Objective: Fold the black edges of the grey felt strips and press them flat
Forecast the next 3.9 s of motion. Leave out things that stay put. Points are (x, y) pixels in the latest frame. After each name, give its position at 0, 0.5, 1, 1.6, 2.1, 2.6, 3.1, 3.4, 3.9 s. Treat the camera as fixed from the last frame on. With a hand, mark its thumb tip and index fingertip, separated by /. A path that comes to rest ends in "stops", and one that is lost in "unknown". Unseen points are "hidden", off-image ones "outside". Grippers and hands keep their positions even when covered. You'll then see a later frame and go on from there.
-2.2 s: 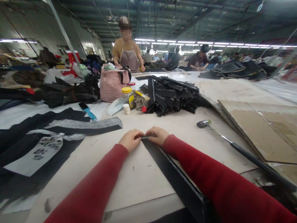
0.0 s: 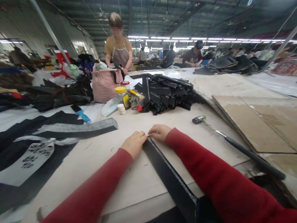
black strip with folded edges: (171, 173) (170, 173) (170, 174) (171, 177) (174, 169) (173, 174) (167, 165) (160, 157) (149, 137)
left hand: (143, 140)/(147, 140) (143, 139)/(149, 137) (143, 142)/(150, 138) (143, 139)/(145, 138) (143, 139)/(144, 138) (147, 138)/(147, 139) (140, 130)/(139, 135) (134, 127)/(133, 132) (125, 124)/(124, 126)
right hand: (153, 134)/(148, 135) (157, 136)/(151, 136) (153, 140)/(150, 141) (145, 145)/(148, 143) (153, 136)/(150, 137) (148, 139)/(149, 141) (146, 140)/(147, 144) (148, 142)/(148, 145) (163, 134)/(162, 136)

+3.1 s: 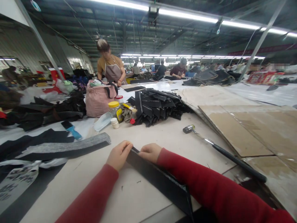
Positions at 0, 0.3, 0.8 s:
black strip with folded edges: (160, 180) (153, 172) (142, 152)
left hand: (132, 145)/(132, 150) (127, 142)/(126, 147) (117, 140)/(117, 142)
right hand: (139, 155)/(141, 159) (141, 157)/(141, 160) (156, 147)/(154, 149)

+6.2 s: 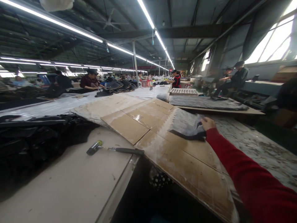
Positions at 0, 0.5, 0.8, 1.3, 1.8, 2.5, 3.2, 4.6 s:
bunch of grey strips with black edges: (187, 125) (122, 125) outside hidden hidden outside outside outside

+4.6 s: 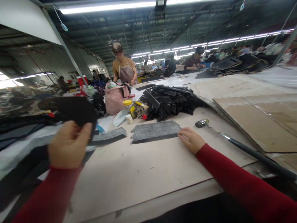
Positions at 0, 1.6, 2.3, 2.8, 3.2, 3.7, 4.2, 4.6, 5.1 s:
grey and black strip with angled ends: (77, 113) (120, 163) stops
narrow grey and black felt strip: hidden (100, 137) (109, 136) (119, 149) (131, 165) (157, 201) (159, 166) (156, 160) (154, 160)
stack of long grey and black felt strips: (109, 136) (109, 136) (100, 138) (98, 132) (103, 137) stops
left hand: (90, 127)/(84, 133) (120, 140)/(120, 142) (111, 136)/(112, 138) unknown
right hand: (180, 136)/(177, 136) (124, 143)/(122, 142) (116, 144)/(118, 143) (115, 147)/(119, 144) (108, 129)/(110, 144) (168, 199)/(165, 205) (194, 172)/(194, 175) (186, 158)/(192, 165) (182, 157)/(189, 162)

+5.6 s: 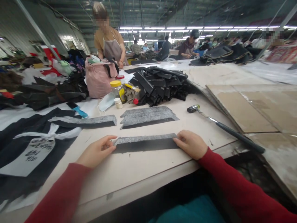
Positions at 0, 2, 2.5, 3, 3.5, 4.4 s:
grey and black strip with angled ends: (107, 149) (107, 149) (107, 149) (107, 149) (141, 146) (140, 149)
narrow grey and black felt strip: (146, 143) (144, 144) (137, 143) (136, 143) (138, 144) (137, 146)
right hand: (175, 139)/(180, 143) (180, 145)/(173, 143) (180, 145)/(173, 143) (185, 141)/(177, 139) (183, 141)/(176, 140) (181, 142)/(177, 141)

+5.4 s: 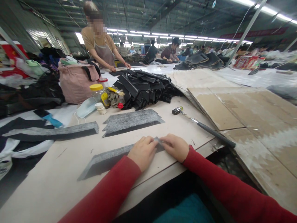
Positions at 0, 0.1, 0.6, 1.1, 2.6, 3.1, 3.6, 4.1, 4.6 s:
grey and black strip with angled ends: (114, 161) (114, 161) (114, 161) (116, 160) (112, 160) (114, 158) (128, 147) (129, 145) (130, 143)
narrow grey and black felt strip: (118, 155) (118, 155) (119, 154) (121, 154) (117, 155) (118, 153) (132, 143) (133, 140) (134, 139)
left hand: (155, 149)/(159, 145) (155, 149)/(159, 145) (154, 148)/(161, 135) (156, 148)/(163, 141) (155, 148)/(152, 134) (155, 149)/(153, 139) (158, 135)/(160, 132) (161, 134)/(162, 131) (162, 135)/(162, 136)
right hand: (163, 144)/(158, 142) (163, 144)/(158, 144) (163, 146)/(157, 143) (168, 148)/(162, 146) (164, 141)/(161, 144) (155, 137)/(157, 140) (165, 130)/(163, 131) (167, 133)/(163, 130) (166, 133)/(165, 134)

